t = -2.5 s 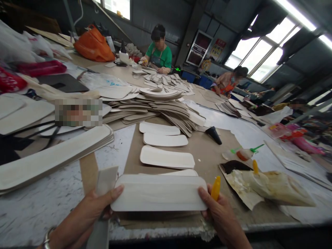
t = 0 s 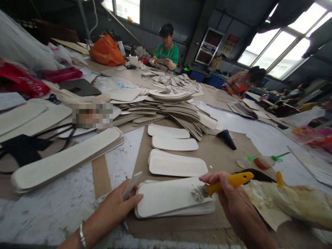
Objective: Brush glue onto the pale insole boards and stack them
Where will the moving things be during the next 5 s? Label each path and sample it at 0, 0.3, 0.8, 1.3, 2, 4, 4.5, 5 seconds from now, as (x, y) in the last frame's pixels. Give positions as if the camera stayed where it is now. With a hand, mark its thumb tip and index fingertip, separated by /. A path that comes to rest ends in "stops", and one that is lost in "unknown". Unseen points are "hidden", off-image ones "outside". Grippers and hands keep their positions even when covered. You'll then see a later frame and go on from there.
yellow-handled glue brush: (222, 186) (186, 196) (176, 200) (206, 197) (243, 214) (201, 203) (191, 197) (182, 192)
bunch of thin pale strips: (128, 194) (118, 213) (114, 216) (125, 196) (117, 195) (120, 196) (122, 190) (124, 185)
thin pale strip: hidden hidden hidden hidden hidden (191, 217) (184, 214) (177, 211)
left hand: (144, 194)/(140, 192) (141, 196)/(136, 198) (138, 196)/(134, 200) (140, 192)/(137, 197) (139, 188)/(134, 198) (139, 200)/(133, 199) unknown
right hand: (222, 175)/(211, 185) (190, 186)/(178, 189) (172, 190)/(169, 196) (200, 190)/(199, 194) (231, 205)/(226, 203) (191, 205)/(194, 215) unknown

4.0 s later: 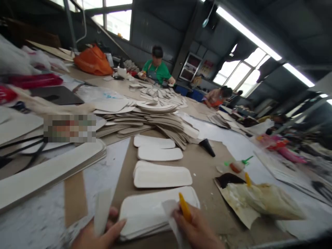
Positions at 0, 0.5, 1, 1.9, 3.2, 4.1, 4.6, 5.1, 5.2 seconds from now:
yellow-handled glue brush: (185, 208) (176, 204) (168, 201) (141, 193) (190, 194) (199, 196) (205, 200) (208, 192) (208, 184)
bunch of thin pale strips: (102, 213) (105, 207) (107, 201) (98, 225) (111, 204) (104, 217) (87, 246) (103, 210) (109, 198)
pale insole board: (157, 209) (157, 209) (157, 209) (157, 209) (157, 209) (157, 209) (159, 208) (161, 197) (163, 187)
thin pale strip: (175, 221) (169, 220) (163, 219) (157, 211) (158, 205) (155, 206) (159, 208) (161, 197) (163, 187)

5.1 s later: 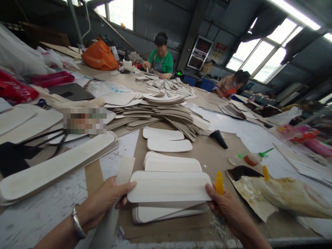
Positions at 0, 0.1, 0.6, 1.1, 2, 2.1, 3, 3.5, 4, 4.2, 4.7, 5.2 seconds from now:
yellow-handled glue brush: (219, 184) (220, 176) (207, 163) (207, 160) (204, 171) (204, 171) (204, 172) (204, 171) (204, 157) (205, 158) (215, 186) (213, 197)
bunch of thin pale strips: (117, 196) (121, 185) (140, 156) (142, 156) (143, 165) (142, 165) (144, 163) (143, 164) (140, 161) (139, 162) (125, 198) (123, 201)
pale insole board: (170, 187) (173, 177) (174, 167) (173, 162) hidden hidden hidden hidden (173, 165) stops
pale insole board: (169, 210) (169, 210) (169, 210) (169, 210) (169, 210) (169, 210) (169, 210) (169, 210) (169, 210) (169, 210) (172, 202) (168, 198)
thin pale strip: (170, 187) (172, 177) (174, 167) hidden hidden hidden hidden hidden hidden hidden hidden hidden
left hand: (141, 181)/(131, 194) (146, 172)/(135, 184) (156, 158)/(145, 163) (152, 161)/(148, 162) (148, 169)/(148, 162) (148, 169)/(148, 162) (150, 167)/(149, 160) (150, 168)/(149, 161) (156, 162)/(142, 169) (155, 161)/(143, 169) (142, 200)/(134, 203) (139, 198)/(134, 203)
right hand: (205, 184)/(210, 198) (205, 176)/(212, 189) (198, 167)/(206, 171) (198, 168)/(199, 165) (199, 174)/(198, 170) (199, 174)/(198, 170) (199, 174)/(197, 170) (199, 174)/(198, 171) (196, 163)/(203, 167) (198, 161)/(202, 165) (208, 186)/(210, 191) (219, 185)/(203, 188)

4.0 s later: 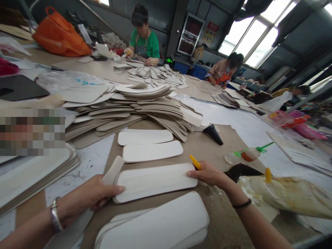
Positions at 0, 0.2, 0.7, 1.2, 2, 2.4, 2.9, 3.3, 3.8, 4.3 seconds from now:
yellow-handled glue brush: (196, 163) (197, 164) (210, 204) outside outside outside (220, 246) outside outside outside
bunch of thin pale strips: (101, 190) (101, 190) outside outside outside outside outside outside outside outside
pale insole board: (156, 224) (156, 224) (158, 226) outside stops
left hand: (127, 186)/(105, 201) (127, 185)/(109, 197) outside outside outside outside outside unknown
right hand: (187, 172)/(195, 176) (189, 169)/(194, 172) (201, 205)/(204, 209) (218, 243)/(193, 230) outside/(140, 245) outside/(155, 244) (209, 238)/(207, 229) outside/(192, 248) outside outside

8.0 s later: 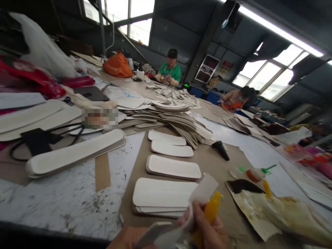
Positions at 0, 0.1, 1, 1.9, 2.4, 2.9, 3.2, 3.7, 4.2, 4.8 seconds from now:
yellow-handled glue brush: (211, 211) (215, 207) (158, 183) (205, 197) (199, 193) (210, 194) (210, 195) (207, 196) (204, 195) (212, 191)
bunch of thin pale strips: hidden hidden (118, 201) (126, 188) (129, 186) (129, 185) (120, 202) (120, 197) (130, 184) (126, 183)
thin pale strip: (191, 211) (195, 203) (166, 192) stops
right hand: (195, 204)/(190, 211) (195, 203)/(193, 215) (156, 194)/(163, 194) (201, 196)/(203, 204) (198, 193)/(200, 198) (206, 193)/(206, 202) (202, 194)/(204, 202) (202, 196)/(203, 202) (196, 199)/(201, 200) (204, 190)/(208, 199)

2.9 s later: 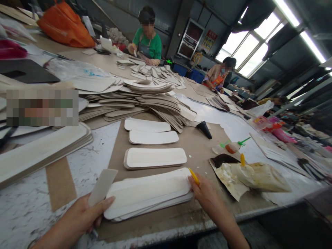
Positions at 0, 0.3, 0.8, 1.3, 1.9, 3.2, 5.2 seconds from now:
yellow-handled glue brush: (195, 177) (195, 179) (192, 179) (189, 178) (196, 174) (194, 159) (193, 160)
bunch of thin pale strips: (99, 194) (85, 220) (85, 214) (98, 194) (92, 193) (118, 162) hidden
pale insole board: (148, 193) (148, 193) (148, 193) (148, 193) (147, 194) (156, 162) (153, 160)
stack of pale insole boards: (156, 158) (156, 158) (156, 158) (156, 158) (156, 158) (156, 160) (149, 161)
left hand: (117, 197)/(102, 215) (115, 195)/(105, 211) (117, 193)/(106, 208) (119, 194)/(101, 213) (115, 188)/(102, 207) (126, 165)/(126, 162) unknown
right hand: (191, 177)/(191, 185) (187, 179)/(189, 185) (187, 181)/(189, 185) (182, 184)/(186, 183) (189, 174)/(192, 182) (188, 167)/(187, 162) (186, 167)/(185, 162)

